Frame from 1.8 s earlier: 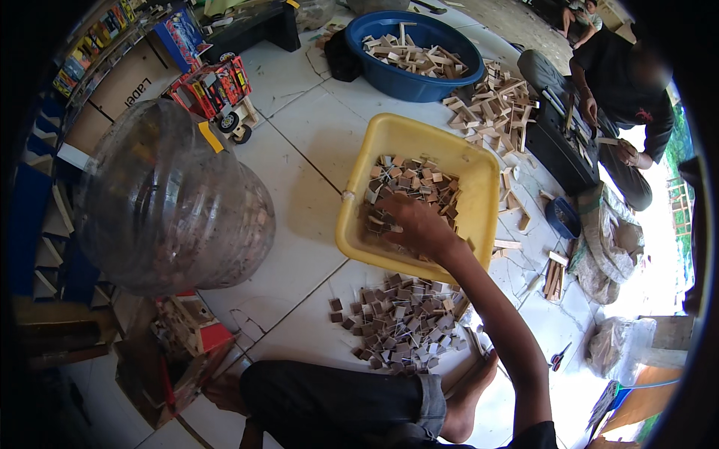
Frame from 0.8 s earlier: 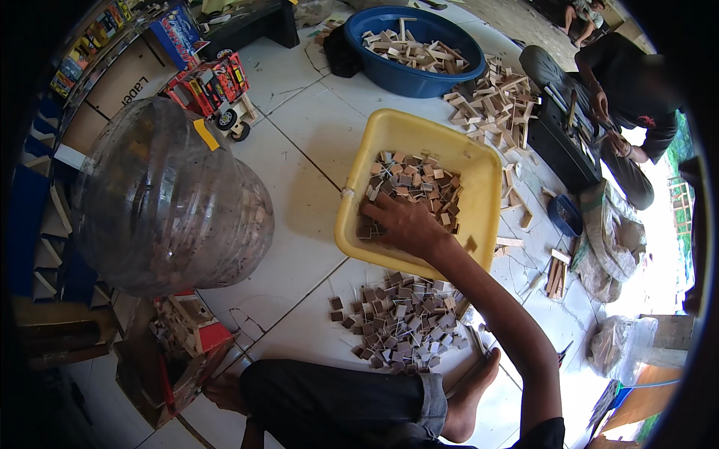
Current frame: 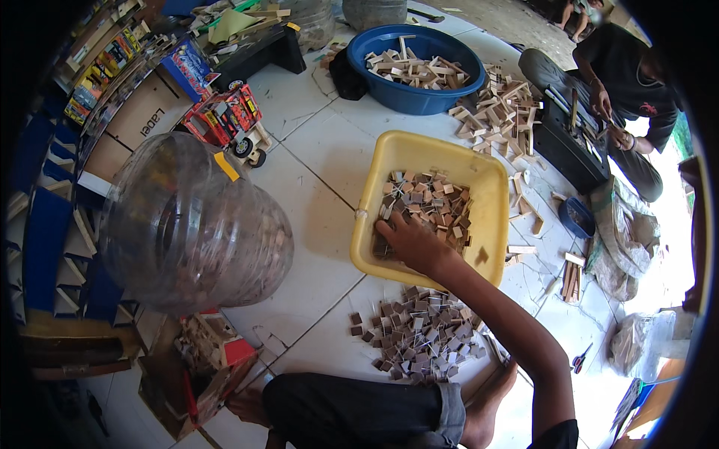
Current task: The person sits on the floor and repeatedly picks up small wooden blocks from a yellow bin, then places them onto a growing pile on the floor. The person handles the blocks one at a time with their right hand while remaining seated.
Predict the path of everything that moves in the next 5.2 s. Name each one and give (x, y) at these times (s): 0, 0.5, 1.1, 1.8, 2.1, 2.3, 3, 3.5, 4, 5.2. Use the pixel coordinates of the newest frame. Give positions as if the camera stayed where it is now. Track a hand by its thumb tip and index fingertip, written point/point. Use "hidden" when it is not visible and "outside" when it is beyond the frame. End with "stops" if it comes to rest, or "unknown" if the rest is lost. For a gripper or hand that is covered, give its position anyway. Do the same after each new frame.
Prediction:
small wooden block with pin: hidden (386, 234) (425, 274) hidden hidden hidden hidden hidden hidden hidden
small wooden block with pin: hidden hidden hidden hidden hidden hidden (400, 226) (450, 194) (464, 194) hidden
right hand: (393, 247)/(380, 225) (402, 255)/(386, 228) (449, 283)/(436, 244) (428, 247)/(410, 225) (459, 235)/(448, 213) (432, 241)/(424, 214) (406, 237)/(409, 225) (450, 211)/(448, 211) (459, 207)/(445, 200) (434, 218)/(434, 208)

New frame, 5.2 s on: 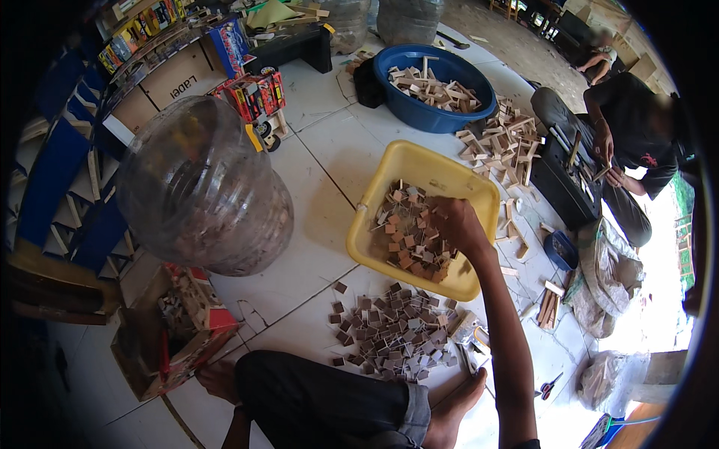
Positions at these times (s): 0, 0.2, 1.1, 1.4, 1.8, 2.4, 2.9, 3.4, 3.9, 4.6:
small wooden block with pin: hidden hidden (430, 219) (456, 288) hidden hidden hidden hidden hidden hidden
small wooden block with pin: hidden hidden hidden hidden hidden hidden hidden hidden (447, 229) (428, 212)
right hand: (426, 227)/(428, 218) (421, 230)/(415, 220) (426, 233)/(428, 221) (462, 288)/(449, 277) (414, 231)/(405, 214) (445, 225)/(443, 214) (441, 265)/(430, 246) (401, 254)/(397, 252) (441, 237)/(434, 237) (439, 208)/(431, 211)

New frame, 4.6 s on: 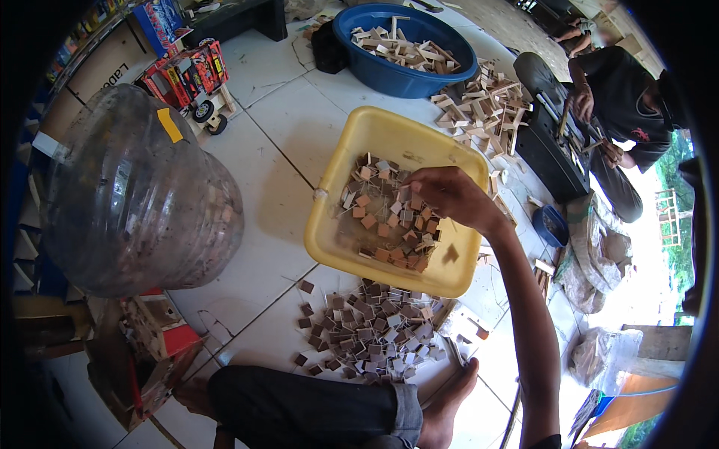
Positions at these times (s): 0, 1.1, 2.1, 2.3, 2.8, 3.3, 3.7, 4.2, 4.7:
small wooden block with pin: hidden hidden hidden hidden hidden (391, 198) (415, 189) (431, 261) hidden
right hand: (417, 187)/(407, 189) (400, 182)/(382, 180) (395, 184)/(390, 182) (381, 202)/(371, 194) (410, 195)/(407, 186) (403, 212)/(388, 195) (420, 206)/(411, 190) (438, 279)/(425, 266) (392, 223)/(387, 207)

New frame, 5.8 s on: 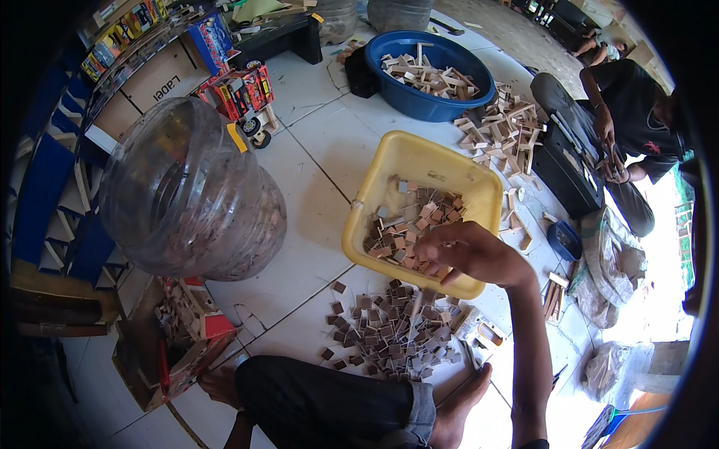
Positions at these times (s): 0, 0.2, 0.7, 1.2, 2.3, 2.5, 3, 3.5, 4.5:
small wooden block with pin: hidden hidden (409, 217) (428, 213) hidden hidden hidden hidden hidden
small wooden block with pin: hidden hidden hidden hidden hidden hidden hidden (429, 206) (432, 189)
right hand: (434, 249)/(423, 241) (401, 235)/(398, 221) (396, 228)/(398, 219) (405, 231)/(406, 231) (436, 212)/(430, 198) (445, 200)/(446, 185) (443, 196)/(435, 179) (435, 209)/(422, 197) (428, 197)/(422, 184)

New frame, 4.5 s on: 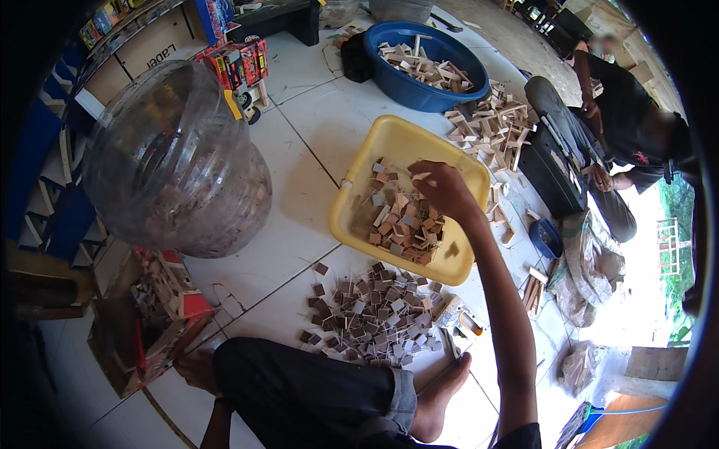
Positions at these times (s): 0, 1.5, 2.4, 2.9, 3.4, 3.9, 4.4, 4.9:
small wooden block with pin: hidden hidden (384, 194) (416, 183) hidden hidden hidden hidden
right hand: (416, 183)/(410, 171) (400, 184)/(392, 172) (395, 191)/(387, 184) (421, 190)/(415, 180) (399, 189)/(405, 177) (415, 181)/(418, 177) (400, 185)/(394, 172) (415, 202)/(412, 188)

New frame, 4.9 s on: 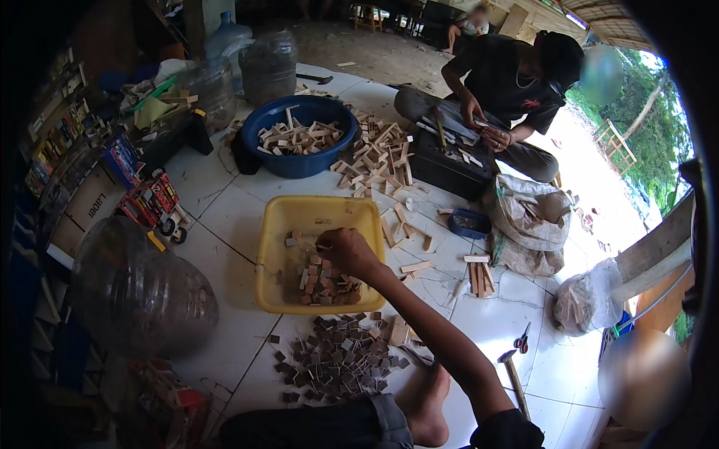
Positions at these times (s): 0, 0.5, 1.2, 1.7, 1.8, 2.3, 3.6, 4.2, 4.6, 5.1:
left hand: (206, 431)/(196, 440) (206, 437)/(198, 447) (206, 442)/(199, 448) (212, 446)/outside stops
right hand: (323, 257)/(317, 247) (331, 268)/(326, 264) (312, 269)/(314, 257) (326, 242)/(331, 229) (330, 233)/(333, 225) (327, 255)/(327, 249) (343, 285)/(336, 270) (336, 254)/(335, 247) (348, 236)/(339, 229) (342, 236)/(340, 229)

